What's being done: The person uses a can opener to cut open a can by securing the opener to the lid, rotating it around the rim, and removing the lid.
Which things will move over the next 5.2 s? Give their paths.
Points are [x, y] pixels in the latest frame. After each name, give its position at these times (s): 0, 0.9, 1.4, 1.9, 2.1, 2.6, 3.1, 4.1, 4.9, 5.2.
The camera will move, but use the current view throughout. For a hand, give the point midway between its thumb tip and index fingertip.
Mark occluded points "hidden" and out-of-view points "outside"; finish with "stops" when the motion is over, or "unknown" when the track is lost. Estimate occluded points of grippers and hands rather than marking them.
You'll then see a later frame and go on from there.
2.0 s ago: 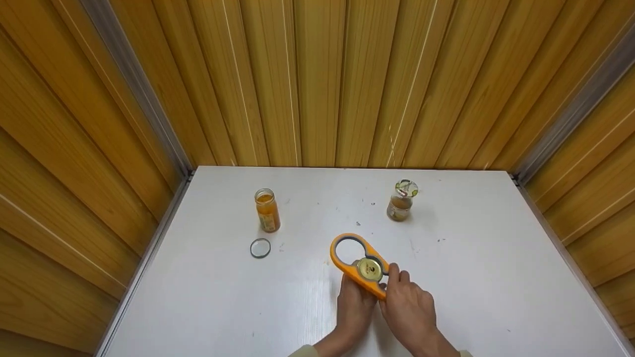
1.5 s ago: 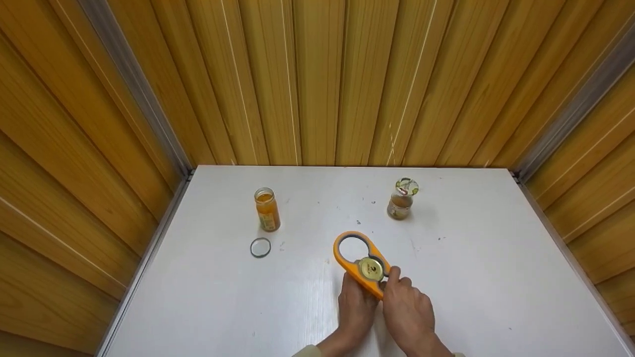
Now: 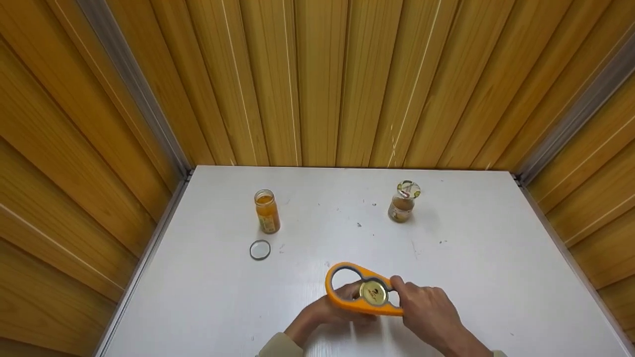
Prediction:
orange and grey jar opener: [367, 292] [368, 294] [366, 295] [372, 288] [379, 285] [391, 280] [400, 277] [404, 271] [407, 266] [410, 265]
slim glass jar of orange fruit: hidden hidden hidden hidden [361, 303] [356, 298] [341, 284] [328, 260] [324, 236] [323, 228]
gold metal jar lid: [373, 293] [372, 293] [370, 294] [376, 287] [383, 284] [394, 280] [403, 278] [407, 272] [410, 268] [413, 267]
right hand: [403, 299] [395, 290] [393, 291] [400, 285] [406, 284] [420, 283] [425, 280] [430, 276] [433, 272] [436, 271]

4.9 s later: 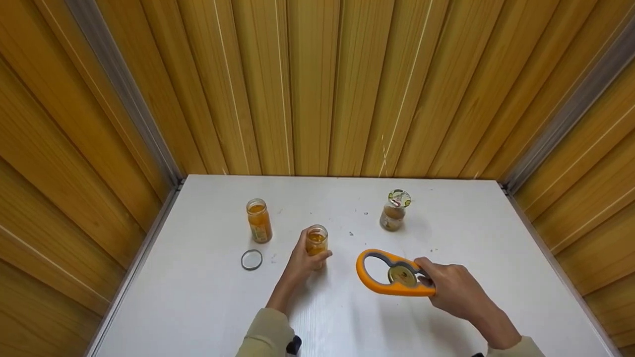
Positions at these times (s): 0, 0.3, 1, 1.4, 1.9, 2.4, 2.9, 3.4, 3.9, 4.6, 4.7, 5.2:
orange and grey jar opener: [399, 275] [402, 273] [408, 271] [409, 269] [413, 269] [414, 268] [416, 268] [414, 265] stops
slim glass jar of orange fruit: [316, 245] [315, 237] [315, 222] [316, 218] [316, 211] [317, 207] [317, 207] [317, 209] stops
gold metal jar lid: [402, 277] [405, 275] [412, 273] [413, 271] [417, 271] [418, 269] [419, 269] [418, 266] stops
left hand: [328, 242] [327, 234] [326, 221] [325, 216] [325, 211] [325, 207] [320, 207] [315, 214] [308, 222] [316, 234] [317, 236] [325, 246]
right hand: [424, 280] [427, 279] [435, 277] [436, 277] stops

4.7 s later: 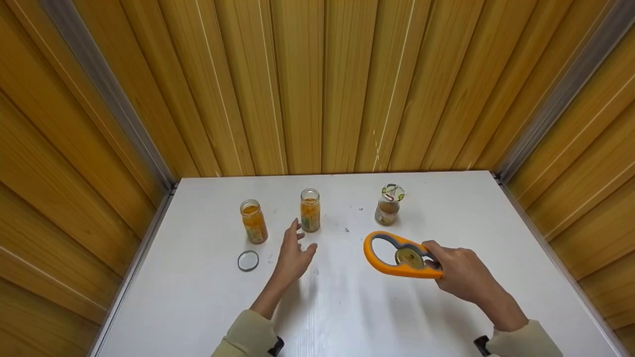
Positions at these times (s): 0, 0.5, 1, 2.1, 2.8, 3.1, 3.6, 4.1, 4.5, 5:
orange and grey jar opener: [406, 257] [405, 257] [402, 258] [386, 277] [380, 287] [378, 293] [377, 293] [378, 292] [382, 286] [393, 273]
gold metal jar lid: [409, 259] [409, 260] [405, 261] [389, 278] [384, 287] [382, 292] [382, 292] [378, 293] [364, 291] [336, 283]
left hand: [311, 234] [320, 243] [339, 253] [372, 278] [380, 284] [385, 292] [385, 293] [382, 295] [370, 296] [340, 281]
right hand: [433, 264] [434, 264] [427, 263] [412, 278] [403, 287] [401, 291] [400, 293] [400, 292] [405, 286] [416, 278]

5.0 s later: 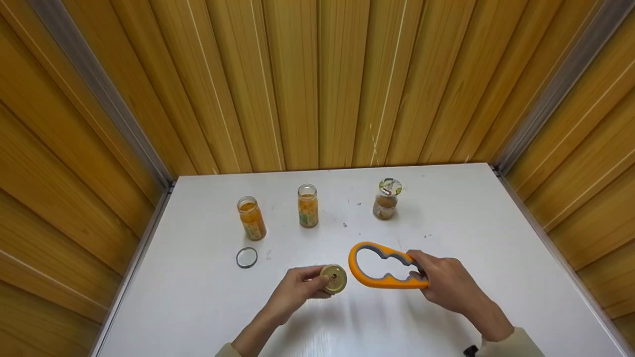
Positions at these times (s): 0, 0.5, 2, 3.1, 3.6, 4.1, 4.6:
orange and grey jar opener: [391, 267] [401, 264] [410, 262] stops
gold metal jar lid: [333, 279] [303, 260] [300, 228] [308, 236] [310, 242] [311, 245] [310, 247]
left hand: [337, 276] [305, 258] [306, 232] [312, 242] [314, 249] stops
right hand: [414, 272] [424, 269] [433, 270] [434, 272] stops

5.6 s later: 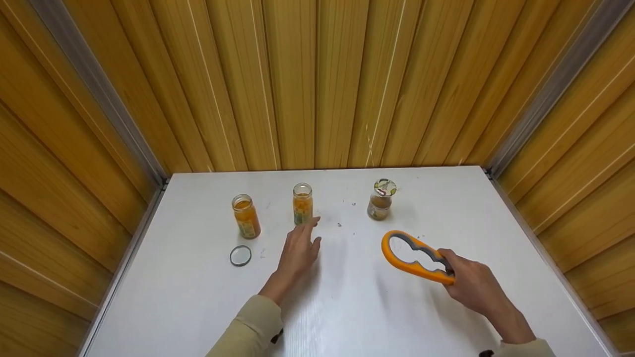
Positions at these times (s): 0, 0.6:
orange and grey jar opener: [421, 258] [434, 248]
left hand: [326, 230] [350, 214]
right hand: [445, 270] [460, 263]

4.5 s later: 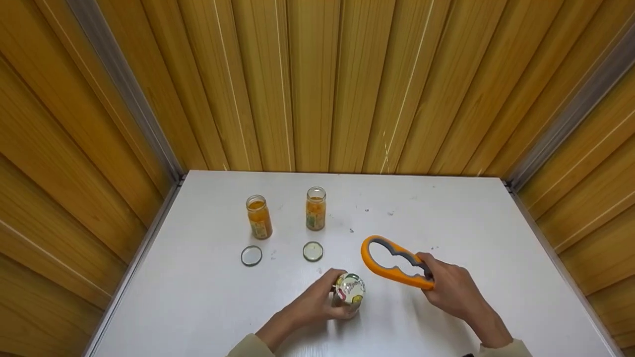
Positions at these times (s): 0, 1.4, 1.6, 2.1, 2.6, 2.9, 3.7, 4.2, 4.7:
orange and grey jar opener: [400, 264] [347, 298] stops
left hand: [359, 297] [364, 310] stops
right hand: [424, 275] [376, 297] [378, 296] [380, 300] [381, 316] [384, 325] stops

